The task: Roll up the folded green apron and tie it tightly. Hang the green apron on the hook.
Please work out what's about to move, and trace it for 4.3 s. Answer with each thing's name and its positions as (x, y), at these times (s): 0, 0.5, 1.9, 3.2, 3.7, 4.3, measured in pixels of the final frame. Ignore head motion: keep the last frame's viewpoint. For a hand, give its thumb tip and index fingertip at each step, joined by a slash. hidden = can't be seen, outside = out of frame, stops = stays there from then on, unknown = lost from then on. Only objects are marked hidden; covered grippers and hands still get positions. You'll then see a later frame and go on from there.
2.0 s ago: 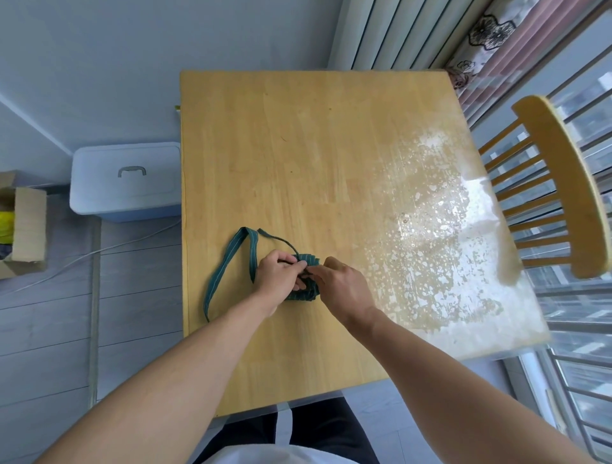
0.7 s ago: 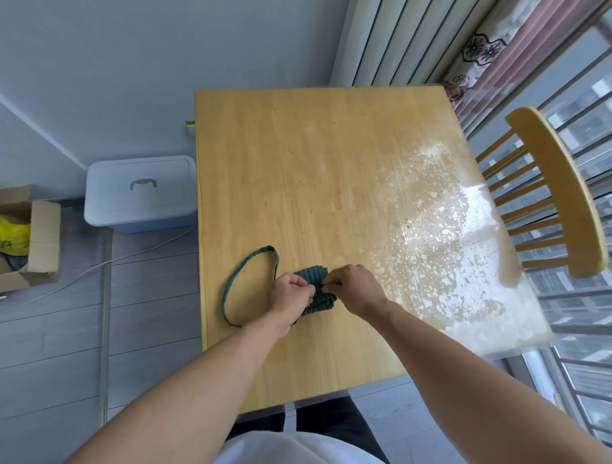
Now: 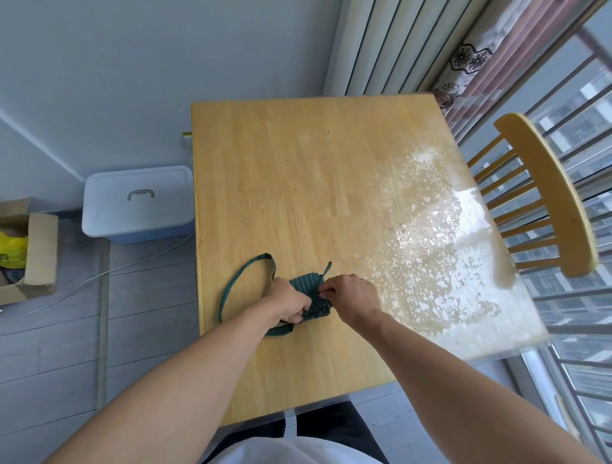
rolled green striped apron: (310, 296) (311, 297) (312, 275) outside hidden hidden
left hand: (305, 307)/(301, 305) (297, 297)/(296, 299) (316, 269)/(312, 269) unknown
right hand: (325, 286)/(320, 288) (326, 288)/(324, 286) (329, 283)/(336, 270) unknown

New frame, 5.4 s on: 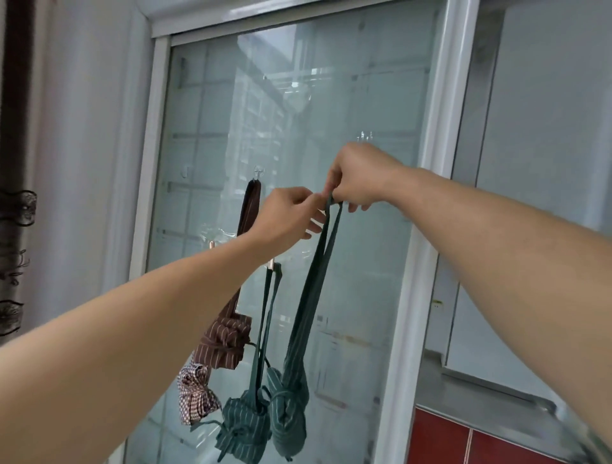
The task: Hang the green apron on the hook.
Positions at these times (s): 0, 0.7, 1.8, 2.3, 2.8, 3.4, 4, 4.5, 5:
rolled green striped apron: (288, 409) (325, 368) (321, 389) (333, 400) (326, 402) (329, 411) (325, 408) (322, 407) (321, 404)
left hand: (325, 193)/(324, 209) (334, 187)/(337, 190) (344, 212)/(342, 213) (301, 221)/(291, 221) (275, 367)/(274, 325) (309, 418)/(309, 389) (306, 398)/(319, 378) (315, 403)/(305, 375) (303, 405)/(302, 368)
right hand: (339, 196)/(332, 201) (358, 178)/(357, 172) (355, 200)/(363, 185) (325, 182)/(340, 175) (352, 402)/(369, 368) (310, 357)/(333, 373) (316, 386)/(323, 377) (319, 388)/(337, 393) (325, 401)/(347, 389)

